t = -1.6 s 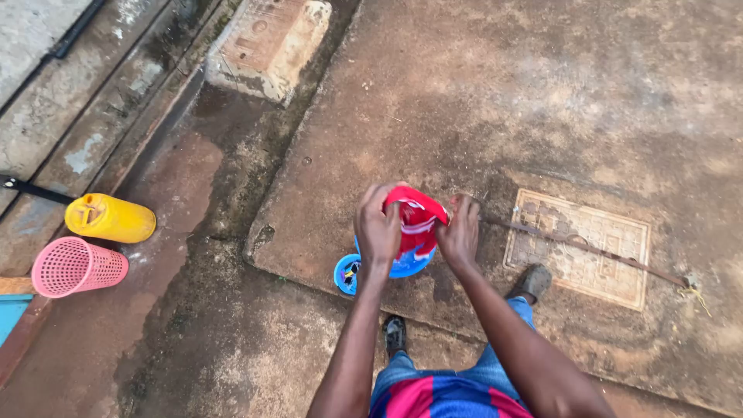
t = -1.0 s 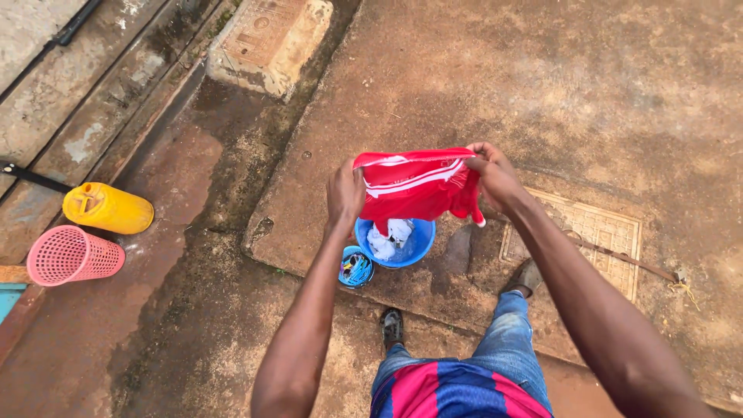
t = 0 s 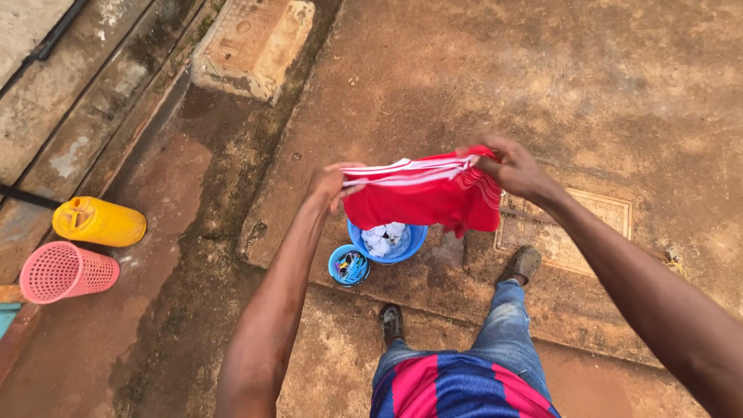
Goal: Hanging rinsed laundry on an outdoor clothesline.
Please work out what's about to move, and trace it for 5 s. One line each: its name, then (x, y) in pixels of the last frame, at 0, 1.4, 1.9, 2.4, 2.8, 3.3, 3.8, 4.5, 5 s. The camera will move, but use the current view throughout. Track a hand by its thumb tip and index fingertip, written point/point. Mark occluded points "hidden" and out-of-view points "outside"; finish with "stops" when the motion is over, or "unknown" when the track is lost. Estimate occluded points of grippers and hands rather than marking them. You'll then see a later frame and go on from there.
red sports shirt with white stripes: (424, 194) (424, 197) (417, 194) (437, 182) (432, 196) (432, 189) (428, 186) (452, 209) (465, 243)
left hand: (345, 171)/(362, 169) (366, 167)/(376, 161) (360, 149)/(361, 149) (378, 152)/(373, 146) (361, 172)/(373, 163) (368, 153)/(371, 147) (368, 155)/(365, 153) (405, 227)/(432, 230) (425, 190)/(427, 194)
right hand: (477, 163)/(467, 154) (470, 175)/(471, 179) (489, 183)/(473, 177) (504, 132)/(494, 145) (491, 177)/(491, 157) (504, 160)/(503, 163) (486, 169)/(484, 171) (474, 195)/(466, 176) (528, 251)/(506, 247)

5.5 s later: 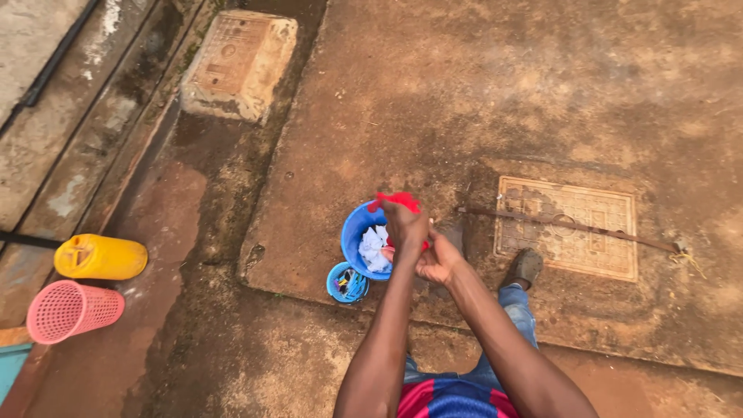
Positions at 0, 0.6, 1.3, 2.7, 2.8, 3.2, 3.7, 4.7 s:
red sports shirt with white stripes: (403, 207) (418, 235) (417, 257) (398, 229) (398, 218) (397, 210) (392, 210) (392, 228)
left hand: (421, 212)/(386, 202) (380, 248)/(398, 257) (368, 171)/(409, 191) (400, 197)/(411, 196) (405, 192)/(408, 194) (403, 189)/(398, 182) (392, 190)/(384, 191) (321, 197)/(384, 181)
right hand: (427, 218)/(394, 236) (412, 237)/(409, 240) (436, 289)/(419, 299) (394, 242)/(378, 244) (386, 231)/(377, 234) (380, 228)/(380, 215) (382, 233)/(423, 192) (414, 218)/(380, 227)

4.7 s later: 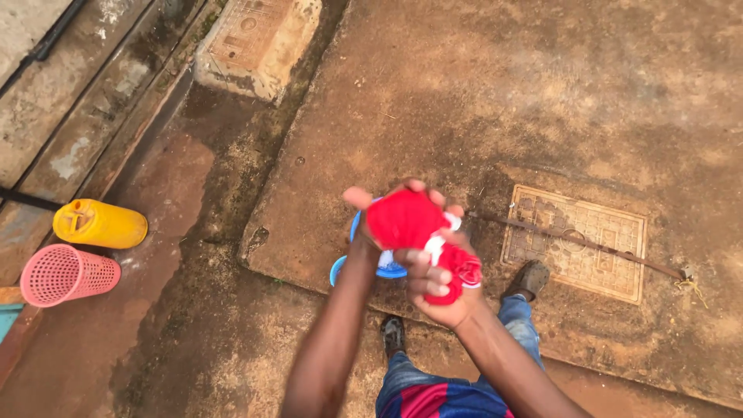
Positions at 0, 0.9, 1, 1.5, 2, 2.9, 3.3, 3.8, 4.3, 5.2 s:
red sports shirt with white stripes: (420, 236) (441, 215) (438, 207) (432, 188) (424, 196) (434, 195) (434, 190) (435, 187) (436, 205) (463, 176)
left hand: (348, 196)/(418, 186) (454, 198)/(449, 178) (449, 189)/(439, 180) (442, 173)/(434, 170) (428, 185)/(426, 180) (404, 177)/(424, 180) (403, 175)/(407, 163) (409, 164)/(415, 180) (398, 156)/(418, 162) (377, 149)/(380, 152)
right hand: (443, 228)/(407, 233) (431, 239)/(419, 243) (426, 228)/(423, 235) (424, 213)/(420, 218) (417, 211)/(423, 215) (422, 222)/(475, 201) (459, 203)/(475, 193) (465, 197)/(479, 195) (489, 203)/(480, 196) (558, 149)/(551, 135)

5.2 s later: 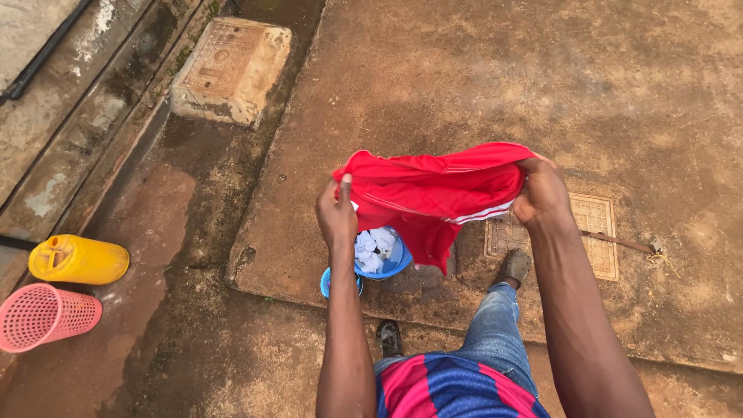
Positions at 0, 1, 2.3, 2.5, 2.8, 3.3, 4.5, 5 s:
red sports shirt with white stripes: (432, 192) (441, 199) (442, 233) (444, 240) (446, 237) (452, 228) (401, 224) (438, 238)
left hand: (347, 175)/(350, 178) (407, 186)/(405, 185) (430, 245)/(428, 202) (429, 260)/(423, 221) (426, 270)/(428, 242) (405, 255)/(402, 247) (445, 163)/(440, 168) (426, 214)/(424, 184)
right hand: (514, 158)/(506, 146) (527, 172)/(525, 156) (451, 211)/(444, 192) (463, 208)/(455, 186) (462, 211)/(455, 189) (474, 207)/(468, 185) (435, 217)/(454, 190) (483, 177)/(466, 175)

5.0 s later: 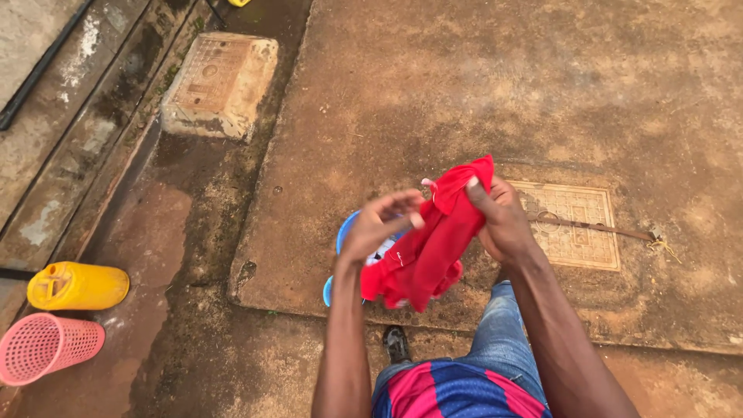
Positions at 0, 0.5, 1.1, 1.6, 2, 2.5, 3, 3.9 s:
red sports shirt with white stripes: (432, 242) (441, 229) (414, 226) (411, 252) (415, 241) (422, 212) (452, 215) (444, 217)
left hand: (418, 219)/(415, 190) (411, 194)/(412, 178) (444, 213)/(444, 197) (423, 218)/(424, 206) (426, 227)/(423, 213) (397, 212)/(388, 189) (389, 285)/(388, 288) (277, 222)/(284, 204)
right hand: (470, 180)/(454, 178) (460, 192)/(453, 195) (456, 190)/(447, 185) (431, 191)/(431, 184) (452, 193)/(442, 186) (459, 173)/(445, 167) (490, 137)/(478, 123) (593, 141)/(583, 131)

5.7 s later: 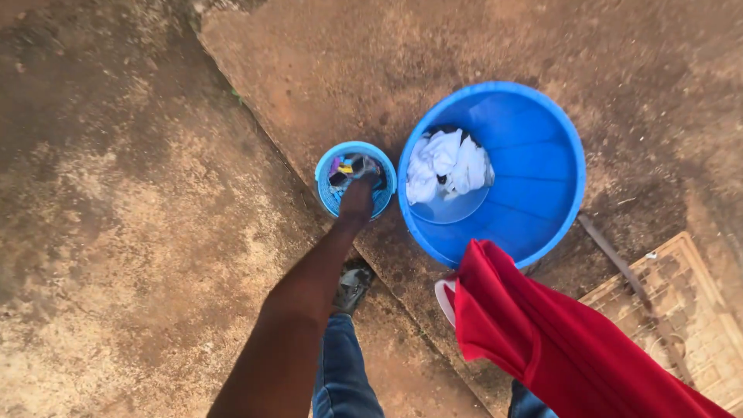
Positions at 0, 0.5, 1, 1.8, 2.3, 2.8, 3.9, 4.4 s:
red sports shirt with white stripes: hidden hidden hidden (557, 279) (487, 268) hidden hidden hidden
blue clothes peg: hidden hidden hidden (375, 194) (402, 234) hidden hidden hidden
left hand: (367, 194)/(376, 177) (366, 192)/(365, 187) (359, 194)/(359, 189) (375, 201)/(376, 195) (403, 219)/(414, 214) unknown

